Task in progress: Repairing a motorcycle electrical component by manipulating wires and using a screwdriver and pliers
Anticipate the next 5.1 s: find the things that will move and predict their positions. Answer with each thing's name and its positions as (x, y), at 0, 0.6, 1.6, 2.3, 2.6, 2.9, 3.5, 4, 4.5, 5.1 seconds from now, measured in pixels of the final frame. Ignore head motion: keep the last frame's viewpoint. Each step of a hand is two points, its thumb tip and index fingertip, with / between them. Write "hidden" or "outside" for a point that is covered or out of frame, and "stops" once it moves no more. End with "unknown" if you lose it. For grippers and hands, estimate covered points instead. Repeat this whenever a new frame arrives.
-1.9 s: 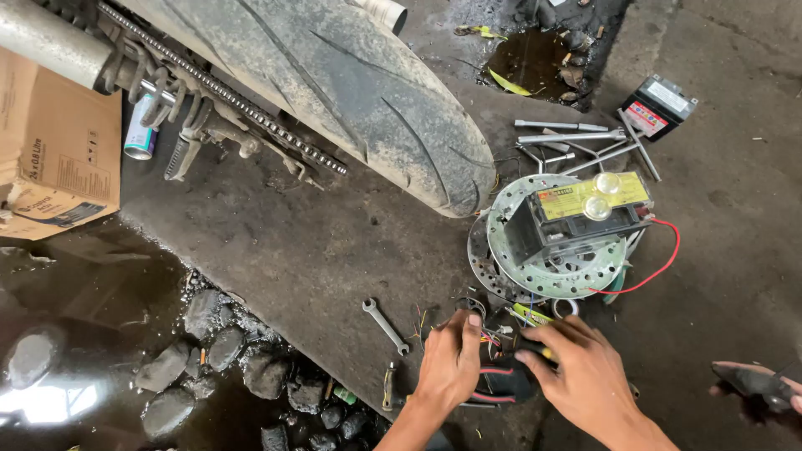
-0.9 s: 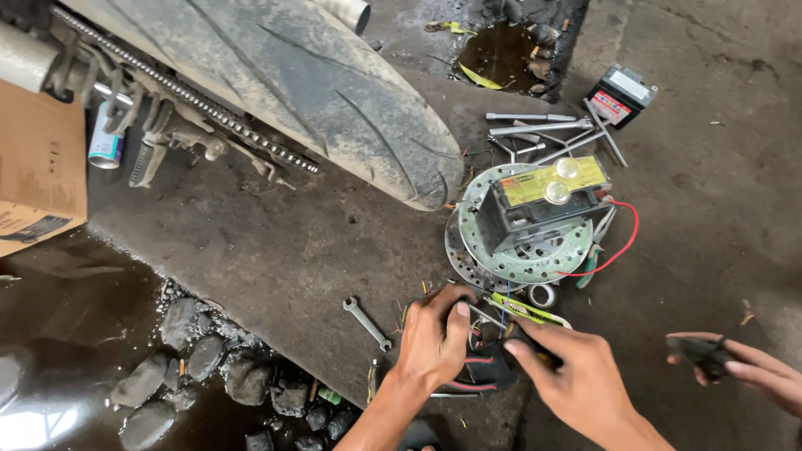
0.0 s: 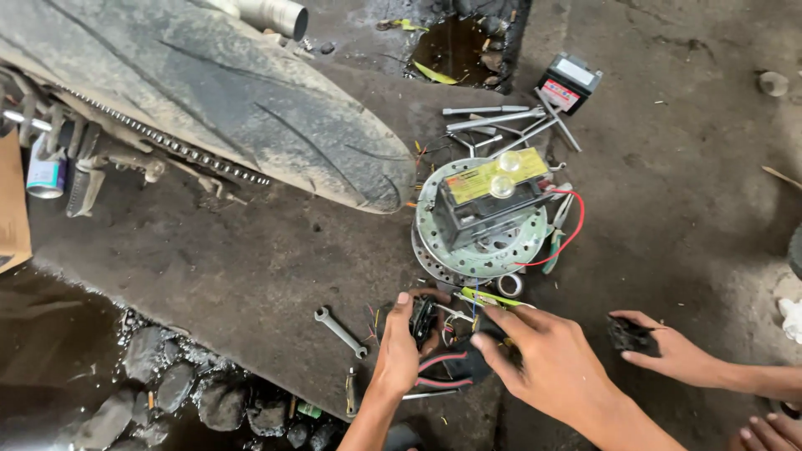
black round LED lamp: (422, 319) (426, 327) (445, 325) (423, 326) (410, 322) (408, 316) (395, 316) (391, 312) (395, 317) (413, 322)
screwdriver with black and yellow handle: (486, 326) (491, 331) (510, 350) (489, 334) (483, 335) (478, 328) (463, 329) (459, 324) (460, 322) (451, 313)
left hand: (403, 293)/(447, 303) (409, 303)/(450, 311) (434, 307)/(464, 310) (404, 308)/(447, 311) (391, 307)/(433, 306) (393, 301)/(430, 303) (377, 302)/(419, 300) (375, 301)/(415, 295) (375, 300)/(418, 301) (399, 303)/(432, 303)
right hand: (481, 338)/(491, 322) (490, 344)/(480, 321) (507, 356)/(502, 376) (485, 348)/(487, 319) (475, 337)/(481, 364) (471, 343)/(473, 320) (457, 341)/(460, 315) (457, 324)/(475, 339) (449, 338)/(457, 313) (454, 324)/(459, 309)

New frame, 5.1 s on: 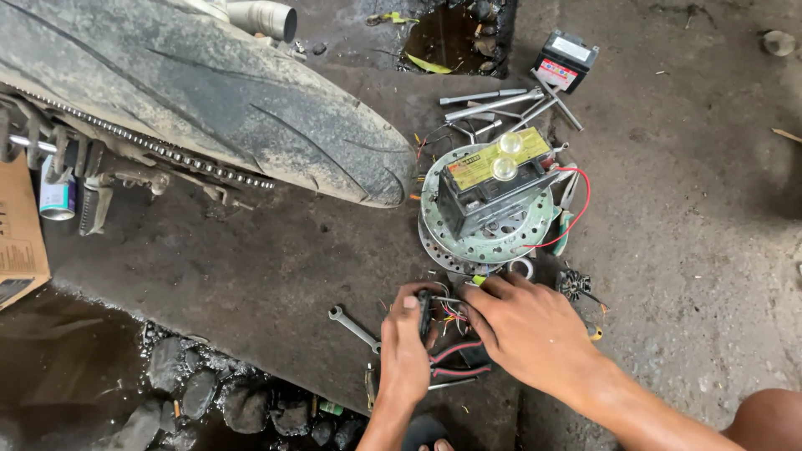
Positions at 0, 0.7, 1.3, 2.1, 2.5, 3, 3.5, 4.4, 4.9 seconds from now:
black round LED lamp: (424, 313) (427, 315) (395, 306) (402, 316) (407, 320) (411, 310) (413, 316) (417, 311) (405, 313)
screwdriver with black and yellow handle: (461, 302) (473, 301) (485, 353) (443, 363) (447, 369) (466, 350) (466, 352) (471, 343) (462, 357)
left hand: (409, 295)/(442, 294) (405, 300)/(445, 296) (370, 289)/(410, 283) (380, 303)/(424, 296) (392, 312)/(435, 300) (407, 309)/(426, 289) (410, 314)/(430, 297) (413, 306)/(429, 289) (399, 312)/(421, 292)
right hand: (465, 312)/(470, 297) (473, 311)/(479, 293) (472, 369)/(461, 329) (449, 381)/(421, 346) (450, 376)/(419, 350) (451, 363)/(463, 330) (460, 366)/(465, 343) (473, 359)/(480, 336) (452, 353)/(442, 354)

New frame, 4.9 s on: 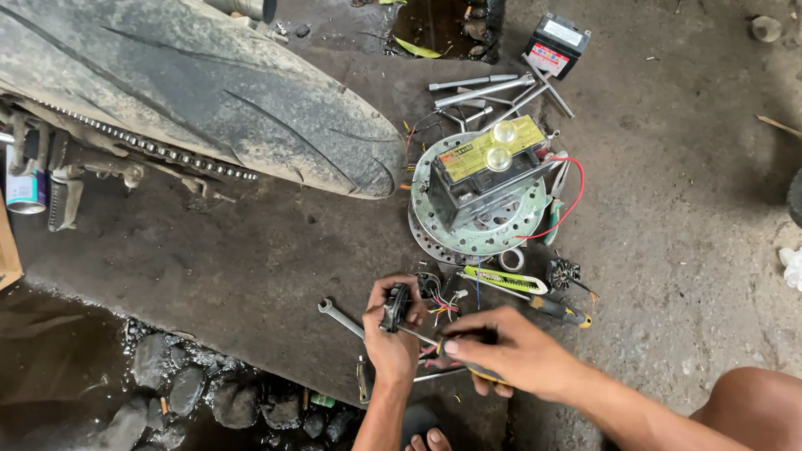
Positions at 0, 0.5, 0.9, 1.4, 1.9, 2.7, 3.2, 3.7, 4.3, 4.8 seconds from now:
black round LED lamp: (395, 307) (395, 313) (381, 311) (388, 311) (424, 307) (422, 305) (420, 309) (431, 309) (426, 300) (423, 303)
screwdriver with black and yellow handle: (454, 351) (454, 346) (443, 354) (447, 346) (448, 325) (445, 324) (439, 326) (448, 326) (442, 322) (440, 323)
left hand: (389, 306)/(412, 285) (386, 309)/(409, 291) (369, 309)/(392, 293) (374, 307)/(403, 289) (401, 296)/(435, 285) (399, 288)/(402, 283) (398, 289)/(432, 291) (412, 287)/(417, 281) (408, 285)/(400, 285) (403, 285)/(416, 284)
right hand: (444, 347)/(433, 348) (443, 361)/(442, 341) (446, 374)/(417, 333) (448, 360)/(453, 340) (463, 332)/(470, 332) (469, 336)/(465, 329) (466, 341)/(455, 319) (474, 339)/(469, 324) (470, 334)/(467, 327) (465, 333)/(458, 316)

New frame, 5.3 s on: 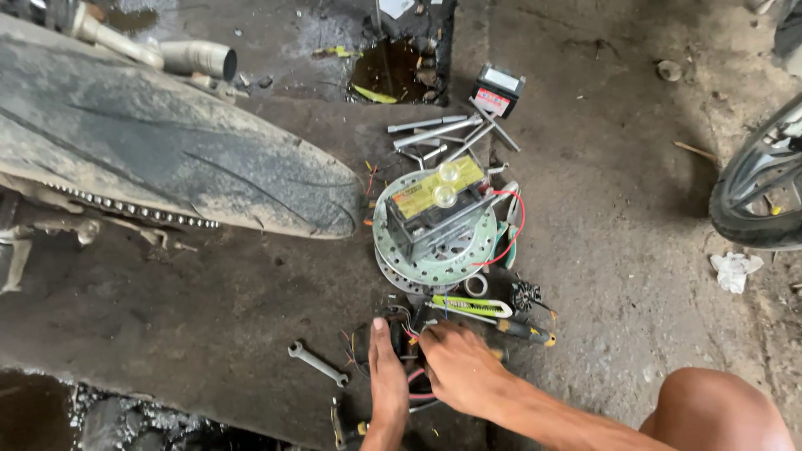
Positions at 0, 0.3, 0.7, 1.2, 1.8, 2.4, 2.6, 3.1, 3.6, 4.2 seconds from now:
black round LED lamp: (396, 338) (389, 336) (401, 342) (397, 342) (382, 341) (372, 333) (384, 334) (361, 339) (369, 341) (371, 351)
screwdriver with black and yellow handle: (412, 359) (413, 360) (413, 362) (413, 361) (401, 355) (400, 340) (415, 311) (403, 321) (392, 356) (395, 364)
left hand: (376, 326)/(378, 321) (367, 321)/(370, 318) (384, 326)/(407, 319) (378, 321)/(412, 317) (351, 321)/(399, 318) (349, 315)/(379, 307) (402, 332)/(386, 319) (347, 325)/(359, 310) (339, 332)/(376, 313) (343, 343)/(380, 331)
right hand: (436, 362)/(428, 347) (429, 371)/(420, 347) (425, 367)/(435, 366) (421, 369)/(426, 347) (402, 364)/(401, 356) (399, 354)/(418, 363) (416, 326)/(437, 343) (409, 335)/(396, 321) (398, 370)/(411, 371) (399, 378)/(427, 399)

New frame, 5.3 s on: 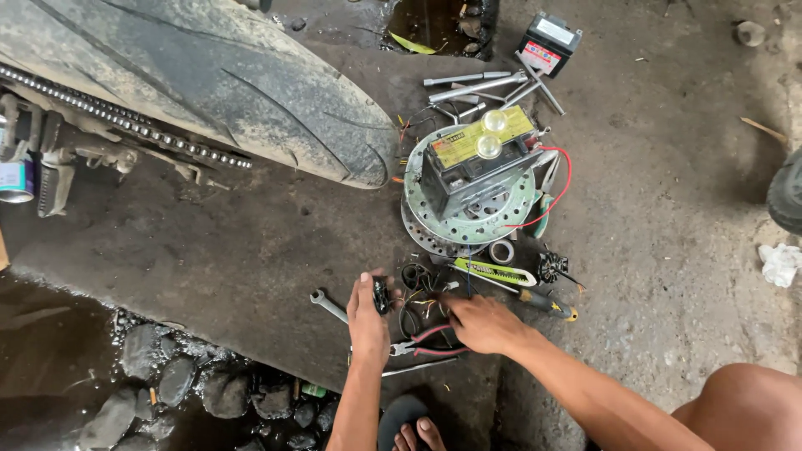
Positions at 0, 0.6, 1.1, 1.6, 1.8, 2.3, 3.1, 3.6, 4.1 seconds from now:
black round LED lamp: (381, 294) (396, 291) (403, 300) (401, 304) (400, 304) (398, 311) (402, 300) (419, 301) (422, 293)
screwdriver with black and yellow handle: hidden (430, 286) (442, 302) (456, 297) (465, 295) (465, 311) (474, 309) stops
left hand: (365, 275)/(384, 271) (355, 276)/(394, 267) (359, 281)/(405, 276) (357, 275)/(401, 277) (349, 282)/(394, 278) (342, 285)/(385, 283) (390, 311)/(390, 258) (393, 298)/(391, 250) (394, 296)/(388, 289)
right hand: (454, 315)/(433, 292) (416, 294)/(412, 274) (419, 296)/(419, 288) (426, 297)/(424, 290) (422, 305)/(416, 277) (410, 347)/(408, 278) (419, 338)/(420, 267) (428, 334)/(426, 259) (430, 330)/(418, 261)

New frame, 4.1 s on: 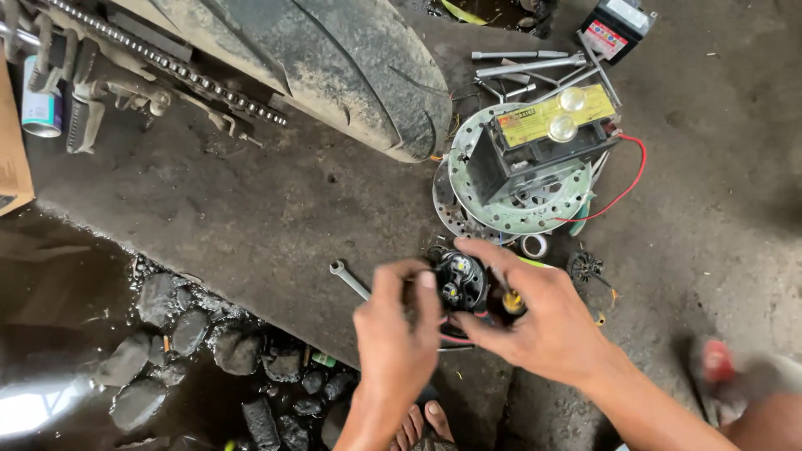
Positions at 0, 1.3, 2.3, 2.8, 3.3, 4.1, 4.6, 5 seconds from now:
black round LED lamp: (459, 281) (469, 275) (492, 262) (501, 269) (479, 281) (517, 273) (507, 268) (526, 277)
screwdriver with black and yellow handle: (511, 301) (530, 294) (553, 285) (558, 294) (534, 304) (565, 302) (565, 303) (585, 313)
left hand: (429, 280)/(422, 271) (435, 288)/(441, 264) unknown
right hand: (463, 320)/(460, 246) (472, 316)/(481, 238) (490, 300)/(504, 227) (496, 311)/(510, 238) (480, 318)/(490, 247) (509, 308)/(530, 237) (507, 306)/(528, 234) (523, 316)/(552, 247)

